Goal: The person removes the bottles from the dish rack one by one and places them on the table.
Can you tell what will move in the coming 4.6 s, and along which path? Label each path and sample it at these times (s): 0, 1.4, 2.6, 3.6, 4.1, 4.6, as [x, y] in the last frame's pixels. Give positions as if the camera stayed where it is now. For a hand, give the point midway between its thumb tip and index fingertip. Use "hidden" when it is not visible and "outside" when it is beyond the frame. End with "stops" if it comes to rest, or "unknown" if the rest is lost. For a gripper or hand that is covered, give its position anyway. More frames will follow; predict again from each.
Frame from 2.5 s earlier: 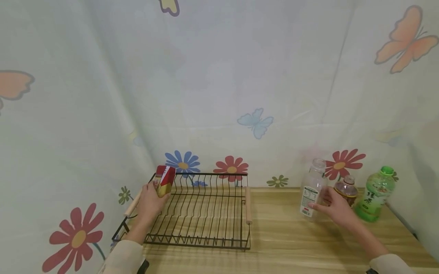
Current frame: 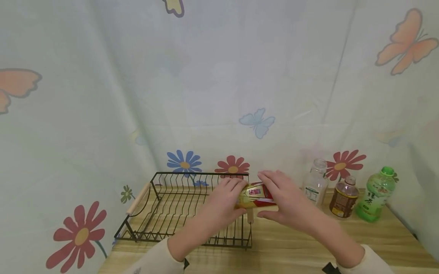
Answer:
red and gold labeled bottle: [257, 196] [258, 194] [274, 186] [274, 199] stops
left hand: [243, 196] [239, 193] [219, 244] [223, 242] [223, 241] [220, 224]
right hand: [252, 193] [257, 191] [268, 183] [267, 194] [267, 195] [276, 212]

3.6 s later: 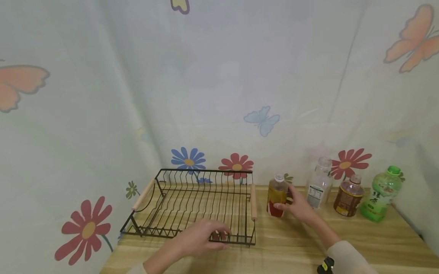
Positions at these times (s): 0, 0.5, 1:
left hand: [226, 239] [227, 238] [223, 221]
right hand: [271, 192] [271, 193] [279, 210]

